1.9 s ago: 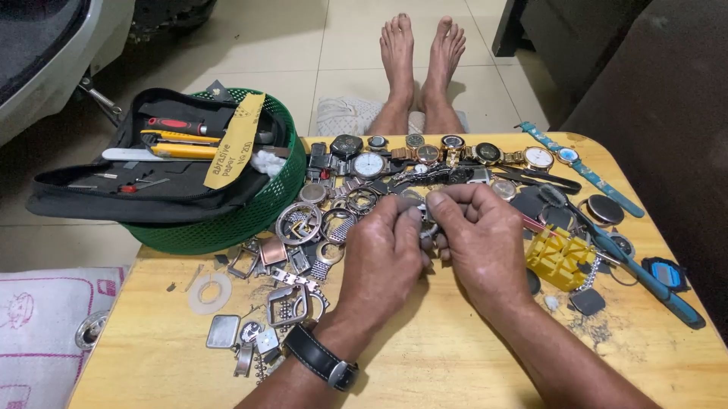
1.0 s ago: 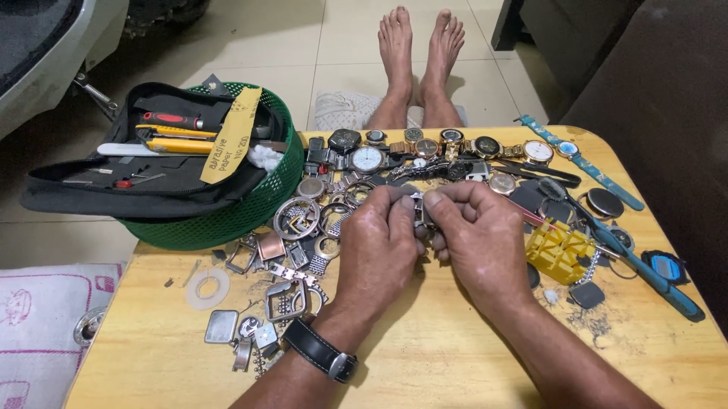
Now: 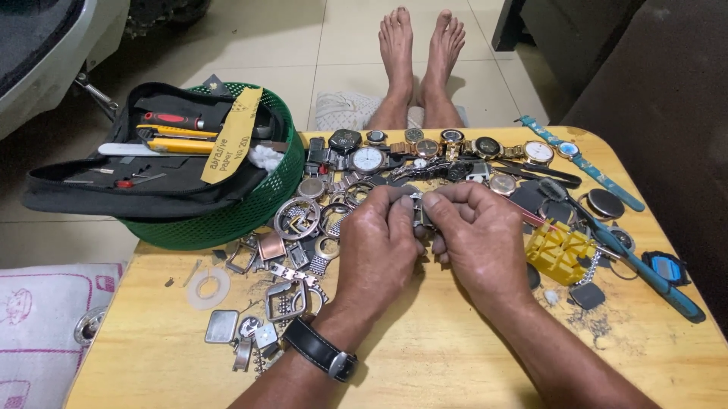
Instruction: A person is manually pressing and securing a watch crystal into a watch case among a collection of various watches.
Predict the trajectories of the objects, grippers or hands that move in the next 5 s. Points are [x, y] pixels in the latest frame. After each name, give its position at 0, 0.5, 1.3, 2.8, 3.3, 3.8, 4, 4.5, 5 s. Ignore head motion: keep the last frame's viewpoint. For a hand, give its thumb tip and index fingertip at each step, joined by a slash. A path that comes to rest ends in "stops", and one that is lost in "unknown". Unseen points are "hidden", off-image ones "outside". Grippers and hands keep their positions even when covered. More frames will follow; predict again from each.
left hand: [404, 204]/[417, 199] [402, 205]/[415, 200] [410, 207]/[423, 203] [402, 208]/[413, 205] [398, 201]/[407, 192] [393, 203]/[407, 198] [399, 206]/[410, 202] [415, 210]/[428, 213] [398, 207]/[407, 203]

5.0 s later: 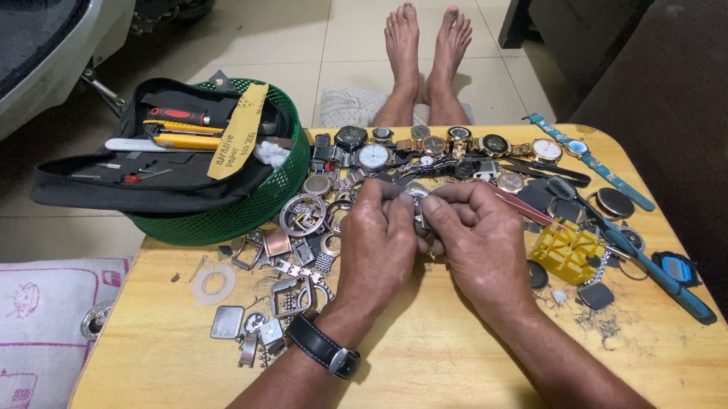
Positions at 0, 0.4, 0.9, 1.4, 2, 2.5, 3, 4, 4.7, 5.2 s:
right hand: [430, 201]/[434, 197] [435, 191]/[443, 183] [433, 197]/[443, 185] [439, 193]/[443, 188] [437, 192]/[437, 186] [437, 186]/[439, 182] [434, 191]/[434, 188] [440, 187]/[444, 180] stops

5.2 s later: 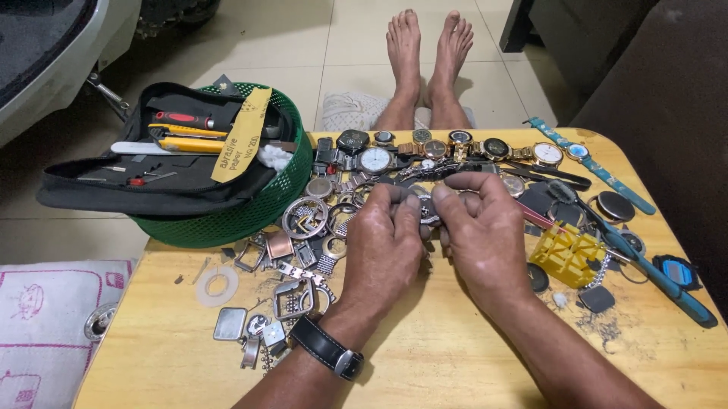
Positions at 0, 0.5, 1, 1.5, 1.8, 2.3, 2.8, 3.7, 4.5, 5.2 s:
silver metal watch case: [427, 210] [422, 211] [435, 211] [431, 212] [431, 212] [439, 221] [428, 213] [423, 210] [433, 211] [436, 211]
small dark abrasive paper piece: hidden hidden [443, 198] [437, 214] [436, 213] hidden hidden hidden hidden hidden
left hand: [409, 201]/[418, 201] [408, 202]/[422, 200] [425, 214]/[428, 198] [420, 214]/[417, 185] [418, 212]/[427, 196] [430, 216]/[438, 207] [413, 212]/[422, 198] [411, 204]/[416, 202] [420, 205]/[424, 208] [418, 207]/[429, 203]
right hand: [441, 193]/[448, 180] [433, 197]/[447, 183] [454, 185]/[466, 178] [436, 195]/[448, 179] [441, 197]/[440, 191] [440, 191]/[448, 180] [439, 200]/[448, 183] [434, 203]/[446, 184] [447, 189]/[456, 180] [446, 188]/[455, 178]

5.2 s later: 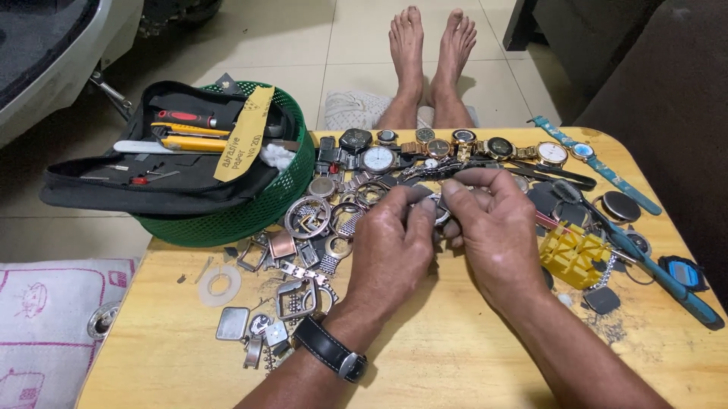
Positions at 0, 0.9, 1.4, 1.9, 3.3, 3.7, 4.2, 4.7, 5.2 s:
small dark abrasive paper piece: hidden hidden hidden hidden hidden hidden [451, 207] [452, 202] [439, 218]
left hand: [422, 206]/[432, 202] [414, 206]/[426, 198] [414, 208]/[424, 199] [409, 207]/[421, 197] [438, 213]/[452, 207] [421, 206]/[434, 202] [422, 205]/[438, 198] [436, 208]/[445, 203] [416, 198]/[431, 197]
right hand: [449, 188]/[459, 177] [441, 197]/[453, 185] [435, 202]/[452, 182] [445, 198]/[455, 186] [442, 184]/[454, 179] [448, 194]/[460, 181] [456, 183]/[450, 181] [454, 184]/[450, 181] [446, 189]/[453, 176]

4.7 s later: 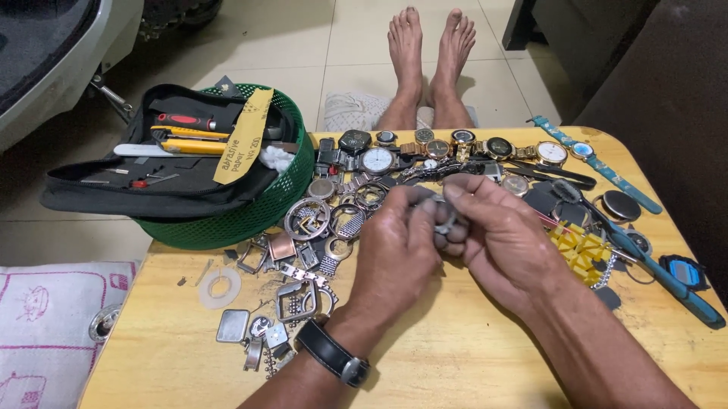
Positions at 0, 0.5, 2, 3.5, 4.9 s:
silver metal watch case: [442, 214] [428, 211] [424, 204] [436, 209] [420, 208]
small dark abrasive paper piece: [450, 202] [438, 219] [437, 210] [443, 196] [433, 195]
left hand: [434, 209]/[443, 204] [414, 199]/[429, 198] [411, 195]/[423, 200] [420, 198]/[429, 196] [403, 198]/[413, 196]

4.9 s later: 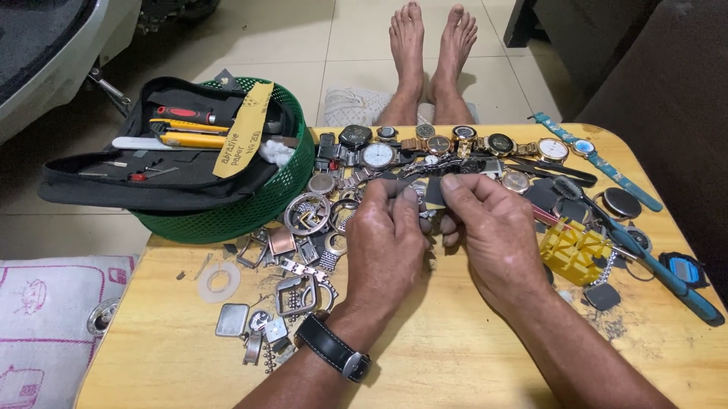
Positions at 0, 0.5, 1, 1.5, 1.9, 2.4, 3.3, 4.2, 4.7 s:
silver metal watch case: [422, 204] [437, 213] [442, 211] [432, 208] [432, 206] [439, 206] [448, 218] [438, 215] [435, 213]
small dark abrasive paper piece: [435, 192] [436, 196] [445, 199] [445, 199] [444, 198] [449, 192] [443, 201] [436, 200] [448, 206]
left hand: [405, 195]/[415, 192] [427, 202]/[434, 199] [431, 204]/[438, 204] [420, 195]/[425, 193] [418, 198]/[426, 193] [425, 196]/[431, 194] [436, 210]/[441, 191] [432, 218]/[430, 190] [422, 206]/[427, 182]
right hand: [447, 181]/[442, 189] [442, 188]/[441, 181] [451, 189]/[451, 181] [452, 186]/[445, 175] [451, 185]/[450, 173] [459, 183]/[455, 182] [453, 188]/[452, 178] stops

